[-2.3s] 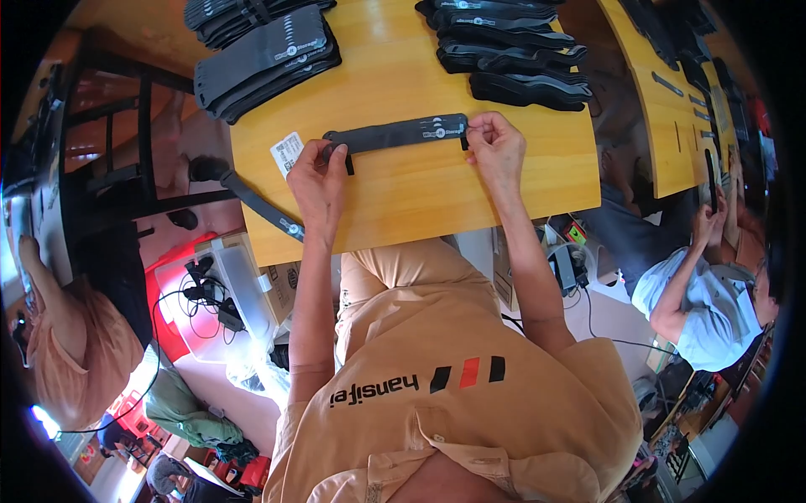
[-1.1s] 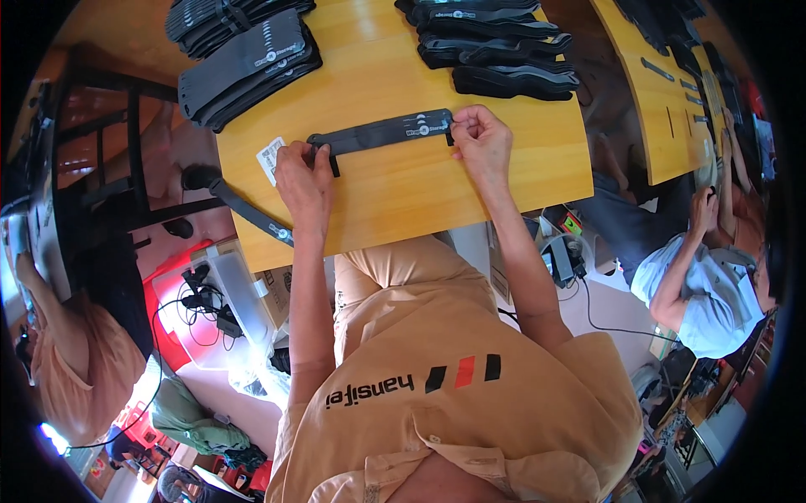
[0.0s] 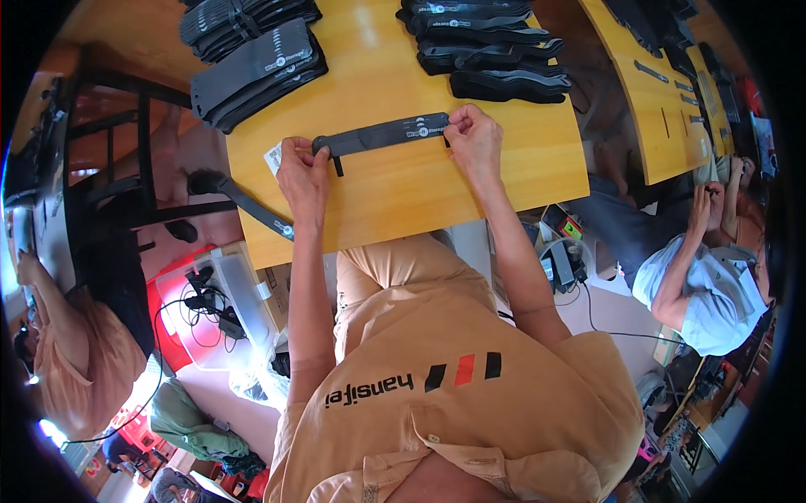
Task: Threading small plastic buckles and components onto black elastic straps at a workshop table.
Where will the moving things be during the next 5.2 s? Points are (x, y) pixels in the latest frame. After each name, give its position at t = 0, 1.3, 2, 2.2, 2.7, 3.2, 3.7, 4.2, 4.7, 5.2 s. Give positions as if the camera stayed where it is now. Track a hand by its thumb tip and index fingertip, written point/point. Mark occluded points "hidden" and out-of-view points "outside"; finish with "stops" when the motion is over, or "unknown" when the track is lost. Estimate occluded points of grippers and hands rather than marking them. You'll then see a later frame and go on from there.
dark grey elastic strap with white logo: (382, 137) (375, 148) (309, 260) stops
left hand: (324, 149)/(307, 146) (370, 169)/(339, 133) (379, 212)/(375, 187) (409, 261)/(400, 225) (431, 272)/(420, 229) (536, 208)/(529, 148) (561, 216)/(558, 148) (537, 208)/(543, 178) (512, 191)/(517, 190) (496, 185)/(493, 203)
right hand: (451, 128)/(454, 124) (437, 149)/(436, 127) (423, 187)/(412, 180) (389, 232)/(382, 206) (400, 230)/(395, 204) (512, 135)/(482, 118) (569, 153)/(555, 119) (574, 159)/(603, 156) (541, 134)/(583, 154) (523, 145)/(553, 153)

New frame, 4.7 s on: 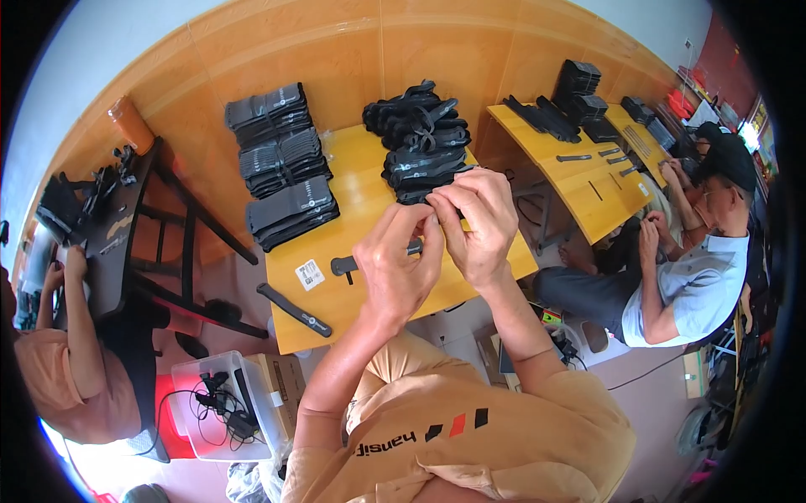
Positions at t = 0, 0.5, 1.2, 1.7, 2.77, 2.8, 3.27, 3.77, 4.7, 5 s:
left hand: (429, 220)/(428, 215) (427, 225)/(423, 226) (412, 243)/(420, 244) (417, 249)/(426, 261) (449, 256)/(440, 237) (448, 256)/(440, 237) (452, 261)/(440, 241) (395, 304)/(386, 297) (288, 338)/(287, 334) (281, 319)/(267, 312)
right hand: (434, 196)/(447, 193) (432, 204)/(440, 200) (438, 218)/(437, 219) (443, 226)/(442, 228) (432, 245)/(434, 227) (434, 243)/(434, 227) (426, 245)/(432, 230) (383, 297)/(377, 274) (367, 346)/(366, 341) (317, 336)/(322, 312)

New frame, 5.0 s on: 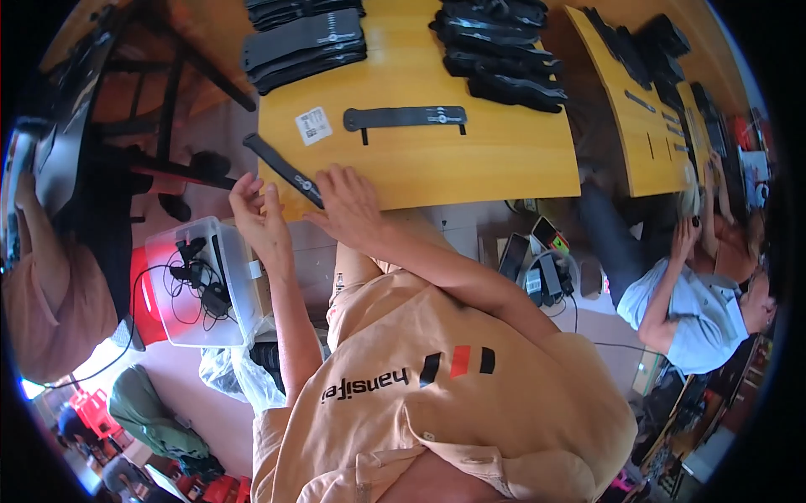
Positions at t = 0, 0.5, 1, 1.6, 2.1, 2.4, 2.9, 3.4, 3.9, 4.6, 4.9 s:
dark grey elastic strap bunch with white logo: (286, 171) (284, 211) (294, 214) (295, 205) (301, 193) (301, 187) (302, 175) (310, 183) (316, 181) stops
left hand: (269, 184)/(252, 174) (324, 224)/(334, 217) (320, 216)/(340, 207) (358, 221)/(357, 205) (373, 220)/(366, 205) (377, 217)/(369, 204) (386, 215)/(373, 193) (386, 217)/(375, 194) (384, 216)/(377, 193) (384, 216)/(373, 190) (387, 224)/(376, 192)
right hand: (312, 208)/(322, 178) (349, 223)/(342, 221) (381, 223)/(373, 216) (386, 231)/(378, 224) (392, 230)/(388, 225) (396, 227)/(391, 221) (398, 216)/(393, 210) (398, 215)/(392, 208) (401, 220)/(396, 213) stops

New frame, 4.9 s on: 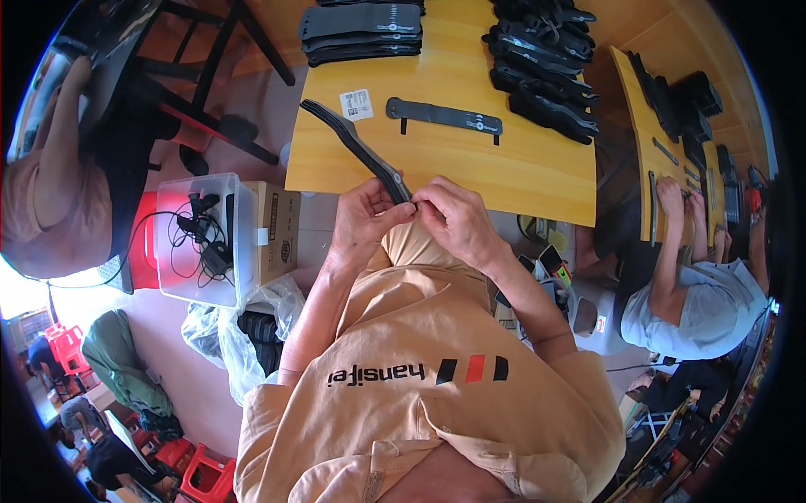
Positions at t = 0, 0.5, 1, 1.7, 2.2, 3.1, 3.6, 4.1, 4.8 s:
dark grey elastic strap bunch with white logo: (360, 150) (363, 147) (388, 153) (380, 180) (376, 197) (373, 175) (386, 206) (293, 192) (332, 134)
dark grey elastic strap with white logo: hidden hidden hidden hidden hidden hidden (438, 170) (658, 113) (578, 142)
left hand: (410, 207)/(404, 176) (412, 201)/(405, 201) (400, 210)/(396, 222) (387, 222)/(379, 249) (389, 228)/(371, 257) (361, 202)/(367, 232) (349, 214)/(342, 246) (239, 239)/(245, 267) (291, 183)/(301, 193)
right hand: (422, 207)/(421, 198) (421, 203)/(421, 194) (411, 208)/(410, 203) (391, 234)/(401, 225) (397, 225)/(411, 239) (366, 211)/(384, 217) (469, 140)/(490, 176) (698, 122)/(693, 147) (623, 150)/(612, 170)

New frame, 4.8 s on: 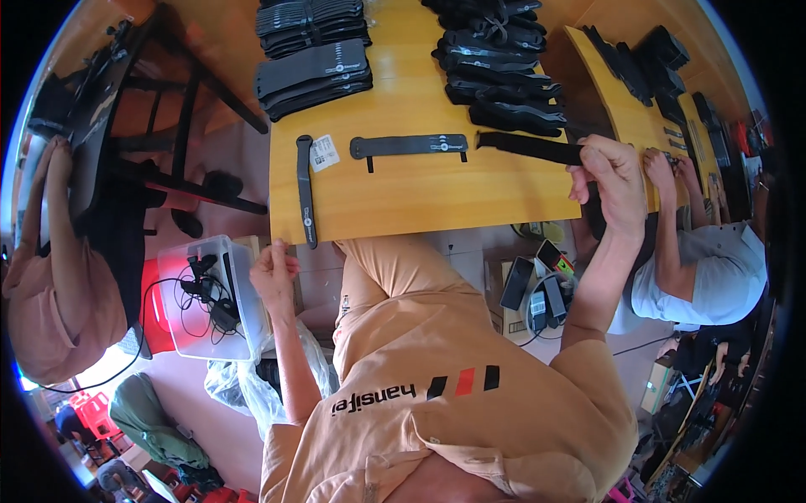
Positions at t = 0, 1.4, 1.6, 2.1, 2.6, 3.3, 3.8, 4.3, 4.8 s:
dark grey elastic strap with white logo: (535, 148) (432, 197) (437, 219) (406, 190) (406, 157) stops
left hand: (277, 240)/(288, 246) (362, 185)/(361, 174) (440, 220)/(435, 200) (364, 196)/(362, 198) (360, 156)/(356, 157) stops
right hand: (583, 146)/(577, 168) (474, 203)/(468, 192) (466, 215)/(460, 208) (467, 183)/(467, 184) (464, 156)/(461, 152) (466, 155)/(470, 148) stops

